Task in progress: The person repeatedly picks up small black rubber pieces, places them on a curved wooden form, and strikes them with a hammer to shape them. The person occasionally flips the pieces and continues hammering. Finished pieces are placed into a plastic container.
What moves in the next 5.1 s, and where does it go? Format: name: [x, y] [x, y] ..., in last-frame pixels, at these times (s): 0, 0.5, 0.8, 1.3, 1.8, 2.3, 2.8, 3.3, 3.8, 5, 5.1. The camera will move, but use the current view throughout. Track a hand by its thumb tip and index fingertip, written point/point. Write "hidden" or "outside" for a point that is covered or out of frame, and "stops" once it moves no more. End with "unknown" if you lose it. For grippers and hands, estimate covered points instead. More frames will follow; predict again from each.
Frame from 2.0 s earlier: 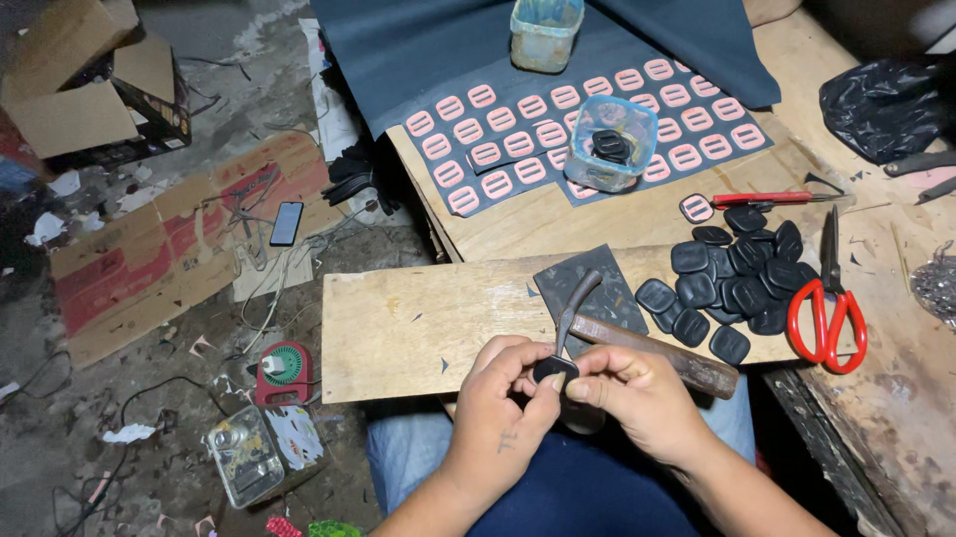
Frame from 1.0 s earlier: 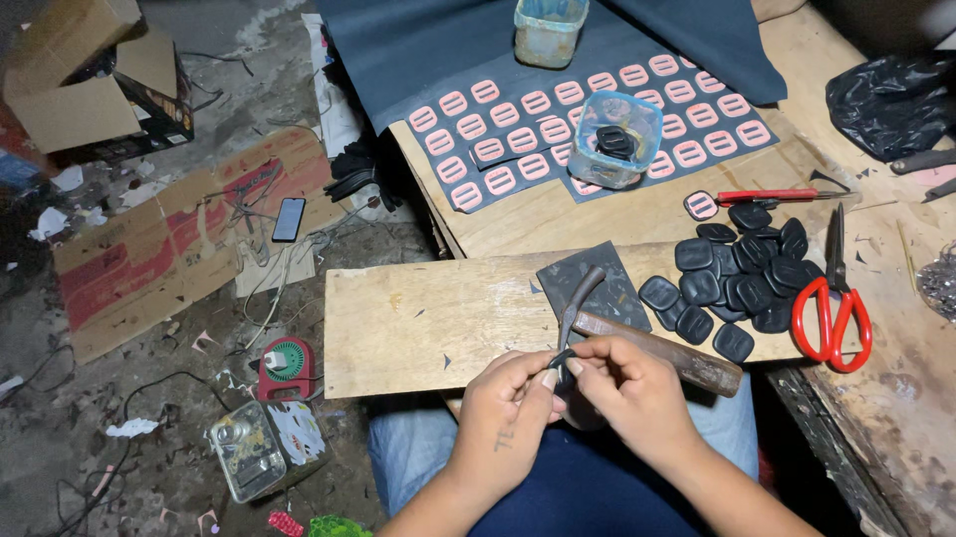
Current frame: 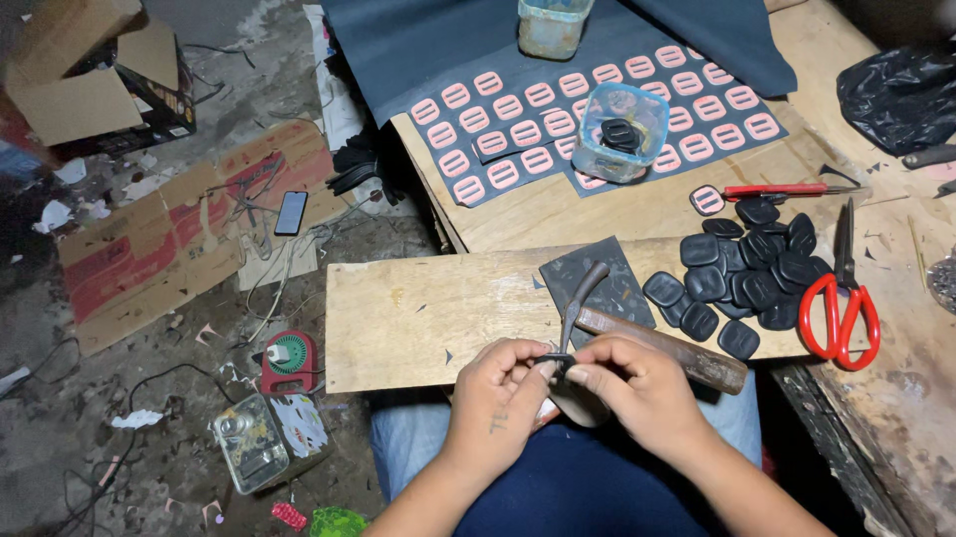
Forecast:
hammer with wooden handle: [633, 336] [642, 325] [636, 346] [596, 374] [600, 364] [588, 383] [620, 364] [648, 416] [622, 431] stops
black rubber piece with pink back: [554, 362] [534, 345] [530, 341] [540, 355] [544, 357] [545, 351] [544, 355] [547, 353] [556, 359] [573, 378] [574, 377]
left hand: [545, 367]/[545, 355] [537, 372]/[533, 358] [538, 365]/[535, 346] [541, 381]/[522, 331] [544, 381]/[522, 324] [544, 383]/[522, 324] [546, 383]/[524, 331] [538, 359]/[544, 341] [545, 361]/[556, 349] [551, 381]/[564, 370] [549, 377]/[562, 366]
right hand: [578, 372]/[580, 359] [634, 353]/[636, 322] [624, 378]/[622, 341] [599, 404]/[586, 352] [599, 391]/[586, 334] [589, 405]/[575, 355] [616, 388]/[604, 343] [619, 421]/[618, 395] [603, 438]/[593, 400] [596, 442]/[585, 410] [593, 437]/[589, 412]

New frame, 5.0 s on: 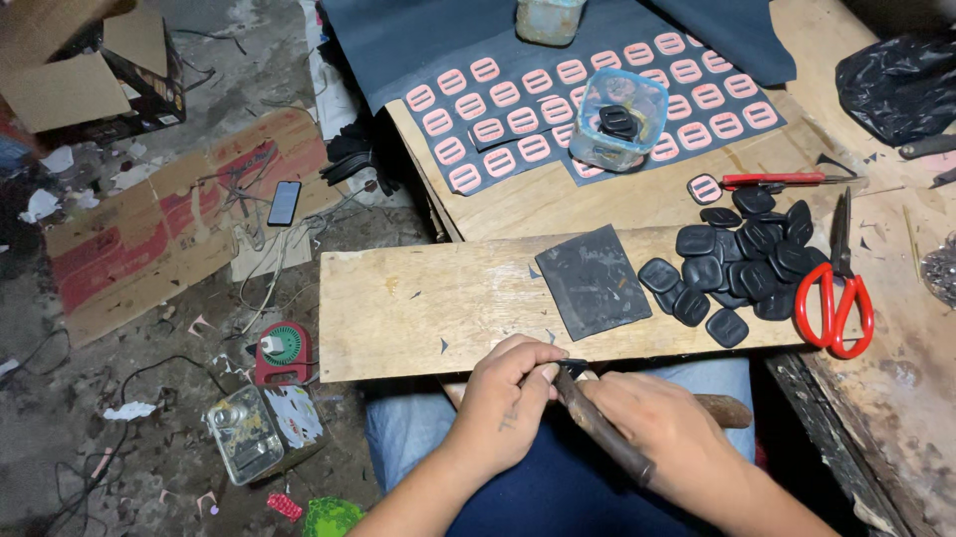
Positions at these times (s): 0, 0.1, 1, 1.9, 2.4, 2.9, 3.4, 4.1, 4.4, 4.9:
hammer with wooden handle: [612, 427] [611, 425] [600, 370] [689, 388] [661, 380] [634, 411] [630, 408] [638, 344] [600, 352] [606, 329]
black rubber piece with pink back: [569, 368] [570, 367] [541, 346] [537, 328] [547, 344] [556, 357] [566, 367] [552, 342] stops
left hand: [547, 372]/[560, 361] [545, 368]/[557, 356] [540, 380]/[545, 360] [523, 337]/[527, 320] [531, 346]/[537, 324] [544, 360]/[551, 342] [556, 376]/[569, 364] [535, 365]/[541, 348] [547, 367]/[543, 354] [556, 367]/[548, 355]
right hand: [591, 432]/[581, 400] [588, 427]/[585, 402] [593, 391]/[575, 339] [644, 393]/[631, 352] [655, 397]/[633, 347] [596, 420]/[592, 363] [591, 423]/[581, 378] [626, 386]/[630, 349] [594, 379]/[580, 333] [587, 354]/[583, 322]

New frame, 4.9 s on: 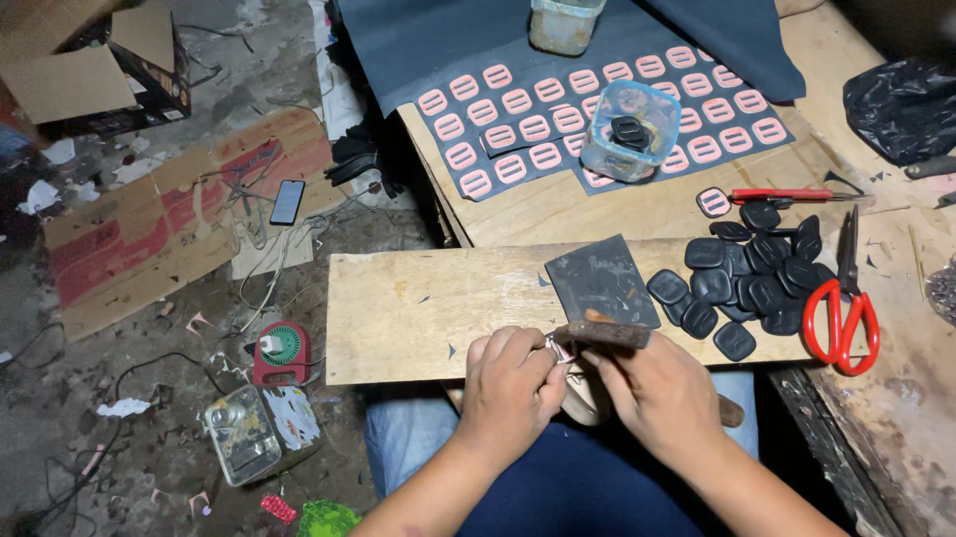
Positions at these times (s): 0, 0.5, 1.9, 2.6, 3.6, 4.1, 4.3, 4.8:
hammer with wooden handle: [612, 339] [606, 366] [674, 379] [645, 401] [640, 395] [608, 436] [623, 432] [633, 333]
black rubber piece with pink back: [560, 348] [551, 351] [541, 351] [550, 388] [557, 377] [564, 382] [555, 358] [543, 344]
left hand: [561, 375]/[554, 363] [559, 386]/[563, 364] [536, 351]/[541, 333] [552, 395]/[564, 381] [545, 378]/[552, 371] [548, 373]/[556, 367] [539, 360]/[546, 350] [561, 405]/[542, 376]
right hand: [593, 363]/[590, 331] [594, 387]/[589, 343] [636, 412]/[631, 387] [608, 418]/[608, 402] [600, 412]/[596, 399] [583, 441]/[586, 417] [594, 433]/[603, 416] [614, 364]/[621, 337]

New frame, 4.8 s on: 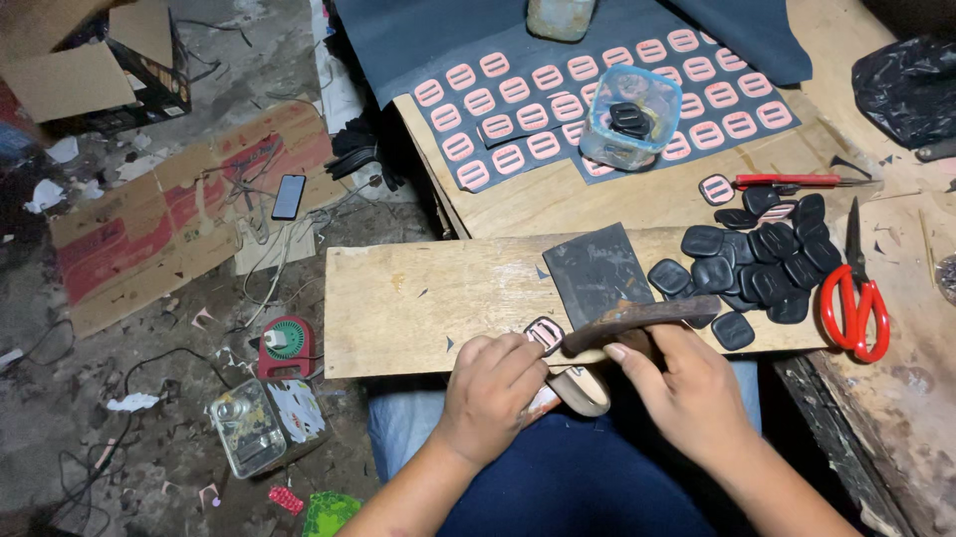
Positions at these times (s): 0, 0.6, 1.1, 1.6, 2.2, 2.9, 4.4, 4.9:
hammer with wooden handle: [635, 324] [604, 359] [599, 353] [608, 353] [595, 343] [615, 342] [650, 325] [650, 325]
black rubber piece with pink back: [544, 336] [545, 335] [546, 334] [548, 334] [540, 343] [548, 340] [574, 312] [590, 263]
left hand: [562, 397]/[543, 368] [544, 359]/[539, 350] [540, 366]/[542, 352] [539, 368]/[542, 351] [553, 370]/[543, 360] [551, 368]/[542, 363] [550, 292]/[538, 295] unknown
right hand: [616, 355]/[623, 328] [607, 381]/[576, 325] [594, 376]/[576, 331] [597, 376]/[580, 335] [579, 363]/[567, 312] [600, 361]/[591, 321] [587, 315]/[588, 291] unknown

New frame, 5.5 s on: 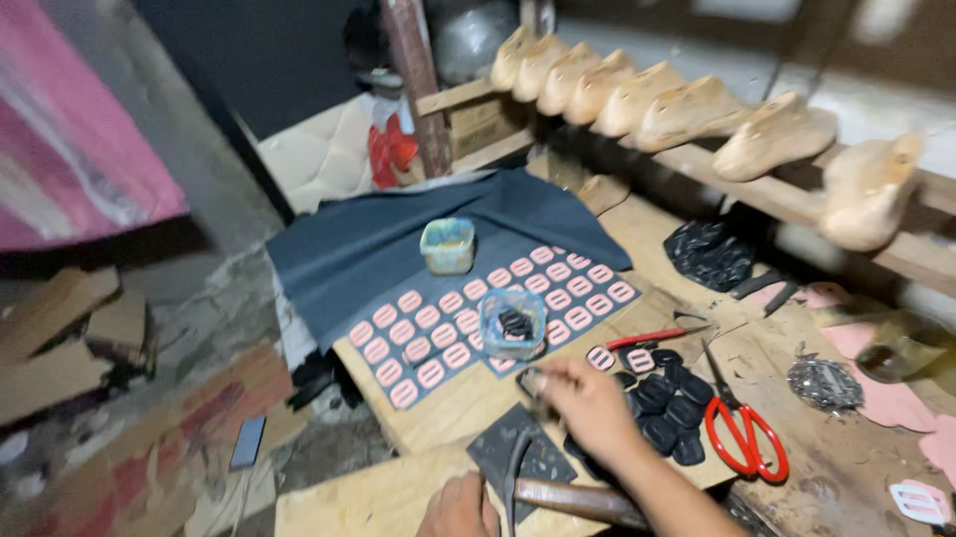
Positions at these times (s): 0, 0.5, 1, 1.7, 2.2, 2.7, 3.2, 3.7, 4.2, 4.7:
black rubber piece with pink back: hidden hidden hidden hidden [531, 519] [533, 533] outside [530, 530] outside outside
left hand: [484, 483]/[477, 469] [499, 498]/[491, 487] [496, 494]/[490, 475] [486, 488]/[484, 476] [515, 528]/[518, 498] outside/[526, 528] outside/[522, 520] outside/[526, 523] outside outside/[513, 521]
right hand: [539, 391]/[536, 384] [575, 409]/[580, 382] [595, 452]/[589, 410] [592, 447]/[599, 413] [564, 511]/[545, 495] outside/[545, 522] outside outside [554, 533]/[549, 525] outside

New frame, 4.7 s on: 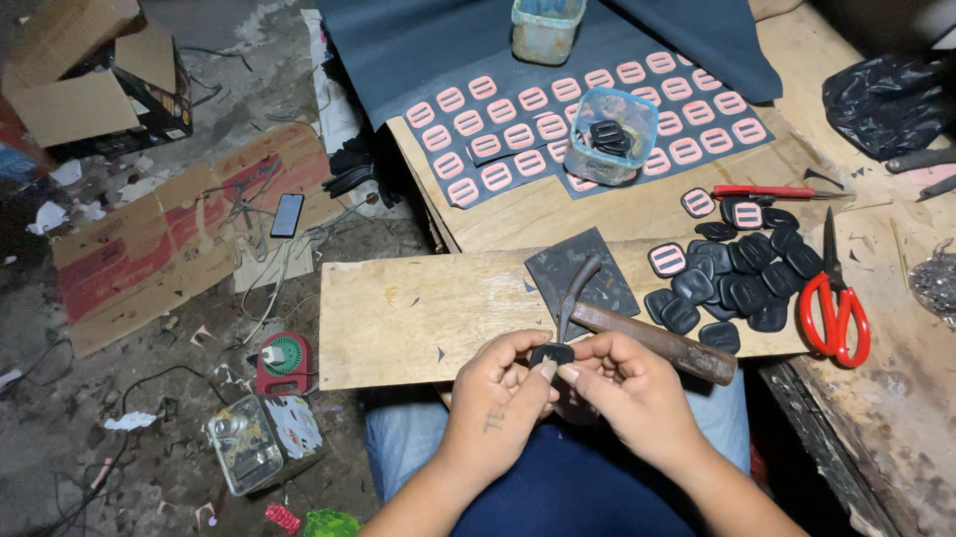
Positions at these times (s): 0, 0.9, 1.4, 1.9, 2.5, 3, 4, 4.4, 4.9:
hammer with wooden handle: [627, 330] [614, 325] [603, 329] [587, 353] [582, 355] [572, 355] [617, 413] [601, 424] [611, 412]
black rubber piece with pink back: [551, 355] [534, 348] [537, 351] [532, 350] [531, 351] [532, 352] [539, 342] [546, 352] [542, 349]
left hand: [548, 367]/[550, 339] [532, 367]/[530, 354] [539, 373]/[543, 352] [540, 366]/[523, 336] [540, 373]/[521, 337] [538, 372]/[516, 320] [539, 348]/[536, 320] [546, 358]/[551, 339] [530, 350]/[541, 329]
right hand: [575, 376]/[573, 360] [609, 352]/[617, 309] [615, 362]/[606, 327] [603, 392]/[586, 338] [590, 393]/[581, 359] [581, 393]/[572, 355] [602, 418]/[598, 382] [592, 429]/[580, 394] [599, 424]/[589, 389]

